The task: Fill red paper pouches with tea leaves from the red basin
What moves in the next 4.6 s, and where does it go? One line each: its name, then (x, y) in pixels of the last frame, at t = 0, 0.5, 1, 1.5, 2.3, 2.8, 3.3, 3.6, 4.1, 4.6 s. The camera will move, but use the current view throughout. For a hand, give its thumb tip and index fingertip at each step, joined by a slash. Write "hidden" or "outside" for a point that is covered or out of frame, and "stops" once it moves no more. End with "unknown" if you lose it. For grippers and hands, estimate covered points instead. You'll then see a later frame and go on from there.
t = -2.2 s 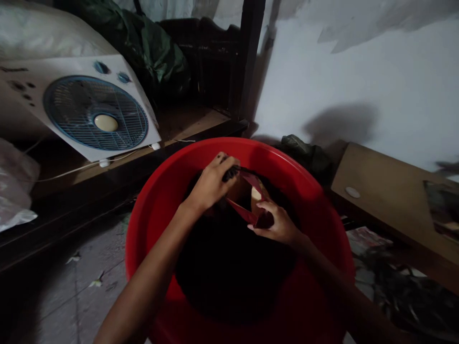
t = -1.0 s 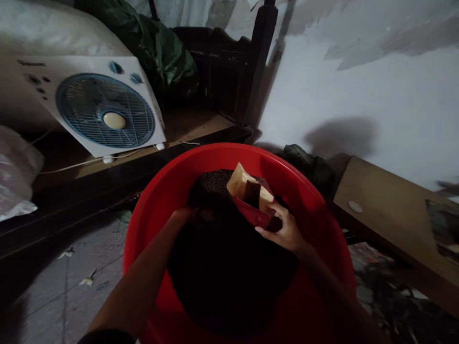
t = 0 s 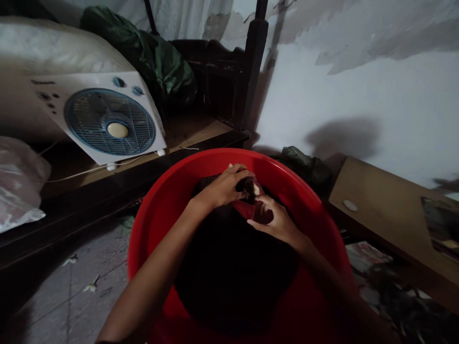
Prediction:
red paper pouch: (250, 205) (262, 189) (266, 195) (237, 225) (245, 200) (254, 195) (252, 197) (250, 202) (254, 196) (231, 201)
left hand: (245, 191)/(254, 176) (213, 201)/(216, 190) (208, 188)/(212, 187) (214, 203)/(210, 188) (225, 203)/(230, 180) (205, 250)/(214, 222) (222, 221)/(226, 205) (228, 185)/(229, 175) (227, 186)/(229, 171) (201, 166)/(208, 175)
right hand: (249, 220)/(252, 199) (273, 191)/(280, 181) (286, 219)/(287, 223) (284, 236)/(285, 227) (249, 222)/(253, 207) (274, 224)/(275, 227) (273, 226)/(273, 228) (266, 229)/(266, 232) (280, 222)/(273, 222) (262, 213)/(258, 215)

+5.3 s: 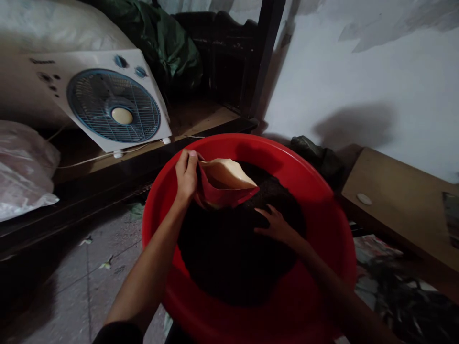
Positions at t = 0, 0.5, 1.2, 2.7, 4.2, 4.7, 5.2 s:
red paper pouch: (224, 184) (238, 185) (225, 180) (220, 179) (224, 181) (234, 184) (227, 181)
left hand: (194, 151)/(200, 160) (219, 170)/(223, 172) (212, 163)/(216, 158) (199, 160)/(206, 155) (205, 162)/(207, 150) (221, 169)/(223, 165) (207, 160)/(210, 157)
right hand: (255, 229)/(255, 209) (253, 247)/(250, 220) (270, 182)/(277, 175) (254, 260)/(245, 241) (278, 238)/(270, 219) (271, 139)/(273, 142) (268, 160)/(266, 161)

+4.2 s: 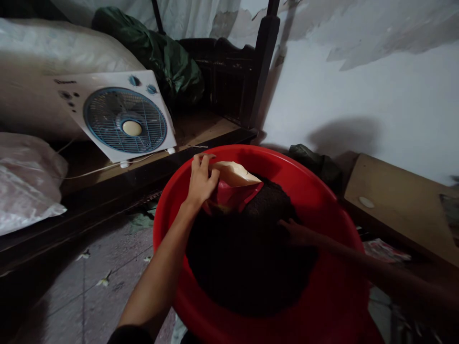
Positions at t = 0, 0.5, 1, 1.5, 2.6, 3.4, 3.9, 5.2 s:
red paper pouch: (232, 187) (243, 190) (236, 187) (233, 187) (230, 187) (243, 192) (236, 190) (235, 189)
left hand: (214, 169)/(216, 159) (231, 176)/(232, 172) (216, 168)/(219, 165) (213, 168)/(217, 165) (213, 165)/(217, 163) (223, 178)/(232, 177) (216, 173)/(223, 172) (216, 170)/(221, 169)
right hand: (286, 245)/(276, 226) (277, 147)/(279, 150) (273, 167)/(271, 168) (248, 261)/(247, 231) (268, 193)/(266, 177) (244, 263)/(241, 229) (244, 252)/(240, 242) (247, 287)/(247, 253)

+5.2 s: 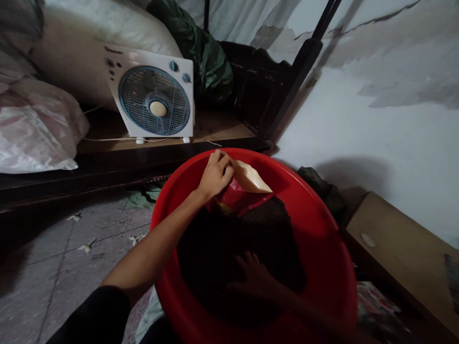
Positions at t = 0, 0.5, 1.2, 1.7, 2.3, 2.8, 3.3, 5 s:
red paper pouch: (242, 189) (247, 192) (248, 193) (246, 192) (251, 194) (244, 189) stops
left hand: (229, 166)/(233, 166) (238, 174)/(242, 174) (233, 172)/(241, 172) (231, 169)/(238, 170) (240, 174)/(245, 175) (231, 166)/(237, 166) (231, 166)/(237, 167) (235, 168)/(240, 161)
right hand: (227, 289)/(234, 257) (287, 189)/(289, 187) (267, 208)/(262, 205) (237, 272)/(244, 247) (304, 162)/(303, 165) (272, 208)/(272, 203) unknown

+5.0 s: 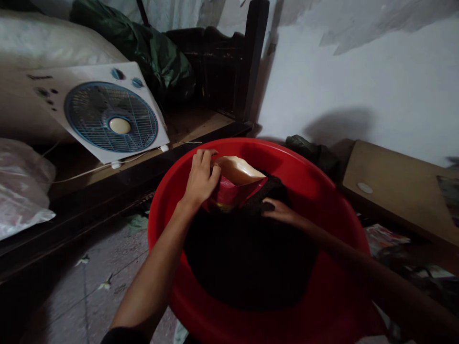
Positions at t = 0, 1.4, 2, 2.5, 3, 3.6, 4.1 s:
red paper pouch: (235, 183) (238, 184) (236, 189) (234, 185) (235, 186) (237, 193) (239, 188)
left hand: (216, 164)/(219, 155) (222, 165)/(227, 168) (222, 169)/(228, 170) (213, 167)/(221, 167) (214, 173)/(221, 171) (220, 175)/(226, 177) (216, 177)/(224, 179)
right hand: (261, 218)/(260, 209) (257, 232)/(251, 221) (254, 131)/(253, 141) (247, 194)/(249, 187) (250, 237)/(247, 228) (253, 137)/(251, 140) (240, 234)/(244, 220)

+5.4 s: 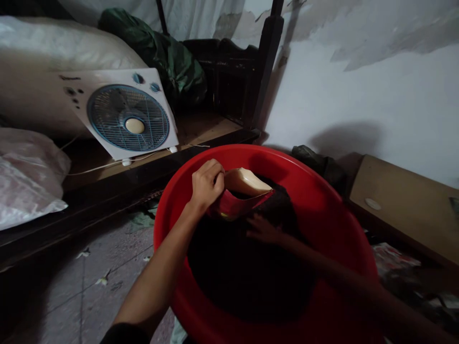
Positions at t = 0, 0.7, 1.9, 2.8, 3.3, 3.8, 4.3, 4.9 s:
right hand: (248, 226)/(248, 215) (282, 183)/(284, 185) (257, 259)/(255, 253) (258, 211)/(250, 211) (248, 283)/(237, 241) (244, 273)/(243, 264) (287, 135)/(262, 143) unknown

